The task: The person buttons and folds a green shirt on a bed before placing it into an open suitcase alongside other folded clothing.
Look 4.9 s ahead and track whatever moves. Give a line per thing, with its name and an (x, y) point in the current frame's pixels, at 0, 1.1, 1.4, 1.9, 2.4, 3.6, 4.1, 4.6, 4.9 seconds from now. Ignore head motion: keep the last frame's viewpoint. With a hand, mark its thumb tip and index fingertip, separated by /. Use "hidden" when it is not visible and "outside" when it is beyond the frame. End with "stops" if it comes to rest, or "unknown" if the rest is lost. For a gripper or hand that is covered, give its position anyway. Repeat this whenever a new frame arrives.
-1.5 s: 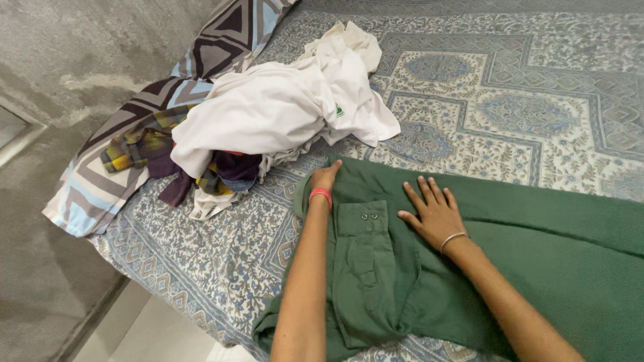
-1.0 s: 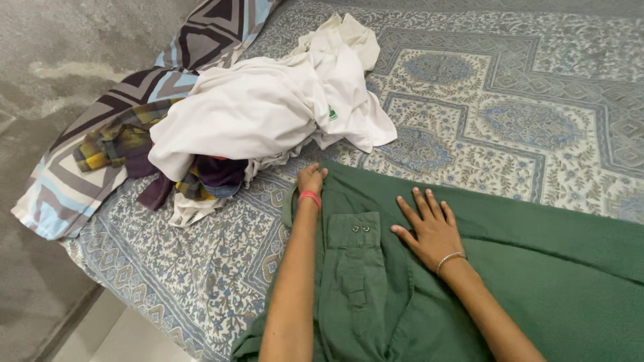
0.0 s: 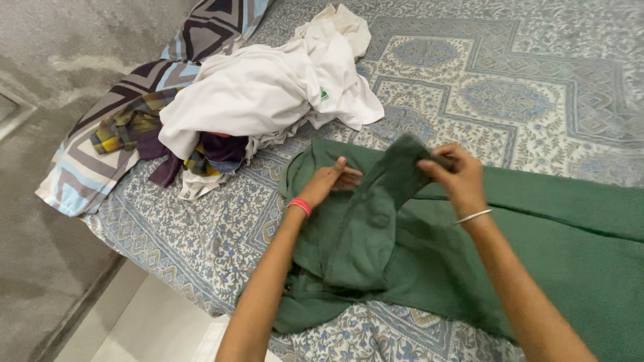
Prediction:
green button-up shirt: (468, 246) (474, 242) (479, 245) (488, 245) (469, 238) (471, 248) (463, 247) (475, 218) (463, 197)
left hand: (340, 160)/(357, 177) (403, 184)/(398, 166) (414, 205)/(409, 199) (401, 164)/(399, 168) (363, 176)/(353, 152) (369, 175)/(375, 150) (351, 168)/(352, 148) (352, 129)/(353, 119) (384, 131)/(372, 108)
right hand: (424, 162)/(432, 155) (583, 216)/(606, 199) (437, 234)/(437, 225) (397, 211)/(396, 220) (405, 248)/(402, 246) (592, 206)/(599, 189) (595, 202)/(613, 195) (632, 173)/outside (561, 148)/(597, 120)

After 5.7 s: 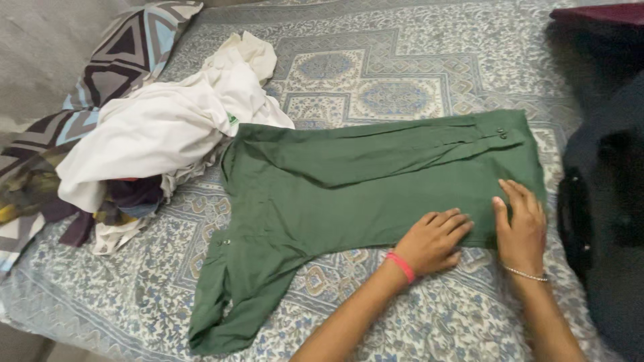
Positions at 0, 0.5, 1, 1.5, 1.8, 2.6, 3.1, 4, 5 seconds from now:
green button-up shirt: (377, 189) (347, 182) (371, 186) (372, 190) (379, 192) (369, 172) (370, 164) stops
left hand: (457, 254)/(469, 224) (454, 133)/(456, 142) (508, 215)/(512, 206) (441, 228)/(448, 215) (350, 264)/(342, 231) (322, 169)/(318, 167) (327, 169)/(320, 165) (380, 194)/(373, 167) (480, 175)/(482, 150)
right hand: (497, 200)/(504, 183) (484, 201)/(464, 190) (549, 133)/(512, 137) (459, 196)/(468, 173) (464, 241)/(466, 205) (499, 162)/(509, 158) (497, 147)/(510, 150) (460, 150)/(474, 135) (471, 193)/(488, 168)

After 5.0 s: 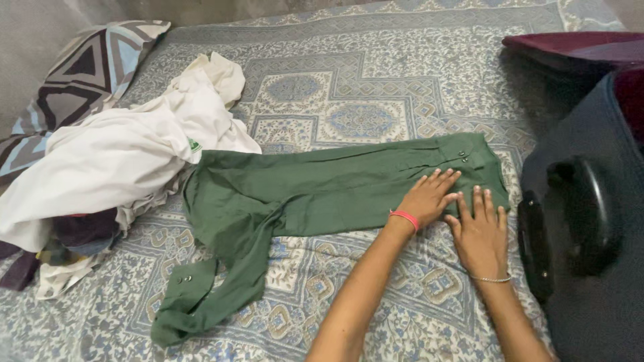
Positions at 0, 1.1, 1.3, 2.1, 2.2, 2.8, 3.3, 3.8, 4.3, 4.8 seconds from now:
green button-up shirt: (342, 193) (342, 193) (346, 195) (347, 189) (348, 188) (363, 188) (363, 188) (363, 188) (363, 188) (351, 196)
left hand: (456, 198)/(457, 173) (233, 206)/(240, 196) (197, 229)/(206, 215) (200, 231)/(197, 224) (198, 234)/(192, 223) (288, 217)/(288, 198) (312, 219)/(305, 197) (342, 226)/(339, 197) (295, 201)/(281, 177) (297, 204)/(284, 180)
right hand: (447, 219)/(462, 193) (232, 333)/(222, 286) (219, 319)/(207, 296) (257, 234)/(257, 204) (257, 235)/(256, 204) (293, 213)/(297, 195) (433, 206)/(453, 182) (429, 202)/(445, 174) (288, 146)/(290, 136) (289, 113)/(290, 103)

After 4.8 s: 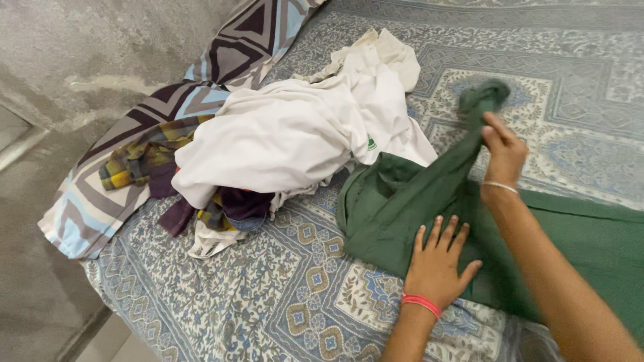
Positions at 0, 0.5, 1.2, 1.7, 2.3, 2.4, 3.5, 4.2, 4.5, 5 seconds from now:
green button-up shirt: (508, 246) (524, 241) (554, 253) (544, 241) (541, 247) (536, 247) (557, 254) (557, 261) (532, 252) (529, 254)
left hand: (479, 263)/(464, 224) (467, 261)/(448, 233) (475, 271)/(447, 240) (471, 269)/(444, 231) (470, 273)/(440, 247) (468, 279)/(441, 253) (382, 232)/(388, 226) (381, 238)/(388, 233) stops
right hand: (486, 132)/(490, 119) (552, 234)/(568, 224) outside outside outside outside outside (491, 212)/(497, 216) (465, 202)/(479, 205) (473, 217)/(473, 210)

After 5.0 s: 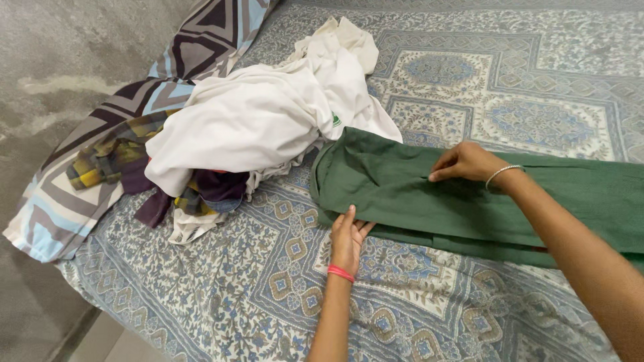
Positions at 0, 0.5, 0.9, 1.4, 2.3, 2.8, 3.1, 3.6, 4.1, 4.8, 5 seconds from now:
green button-up shirt: (481, 204) (485, 202) (480, 202) (467, 202) (539, 223) (557, 218) (557, 223) (534, 228) (516, 230) (526, 234) (527, 231)
left hand: (351, 208)/(361, 204) (350, 209)/(361, 209) (309, 207)/(325, 210) (334, 183)/(334, 172) (517, 138)/(510, 127) (491, 224)/(458, 197) (458, 207)/(418, 195) (434, 205)/(407, 193) (465, 246)/(442, 214) (470, 247)/(442, 215) (473, 247)/(444, 215)
right hand: (434, 180)/(435, 175) (435, 159)/(441, 161) (416, 179)/(427, 160) (358, 179)/(366, 160) (506, 150)/(490, 151) (632, 201)/(612, 189) (606, 217)/(617, 199) (584, 238)/(599, 210) outside (586, 216)/(605, 212) (595, 211)/(607, 213)

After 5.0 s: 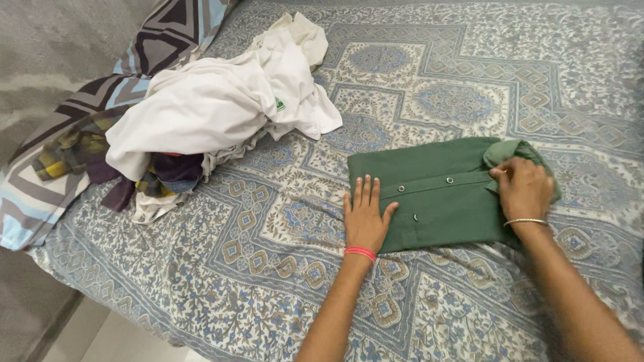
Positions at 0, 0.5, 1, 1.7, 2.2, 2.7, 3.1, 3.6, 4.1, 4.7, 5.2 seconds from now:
green button-up shirt: (450, 193) (454, 194) (454, 194) (454, 194) (452, 196) (450, 195) (446, 198) (465, 196) (479, 141) (468, 212) (462, 209)
left hand: (396, 203)/(375, 179) (398, 176)/(382, 157) (382, 177)/(366, 157) (428, 259)/(429, 239) (431, 247)/(434, 240) (421, 151)/(413, 142) (425, 145)/(419, 144) (393, 145)/(394, 148) (405, 173)/(398, 164) (422, 212)/(403, 213) (413, 200)/(399, 196)
right hand: (492, 170)/(502, 171) (406, 180)/(410, 154) (407, 182)/(410, 158) (469, 228)/(462, 213) (465, 230)/(452, 229) (464, 234)/(450, 232) (464, 232)/(456, 236) (553, 154)/(541, 163) (554, 180)/(554, 180) (542, 206)/(543, 213) (523, 203)/(537, 196)

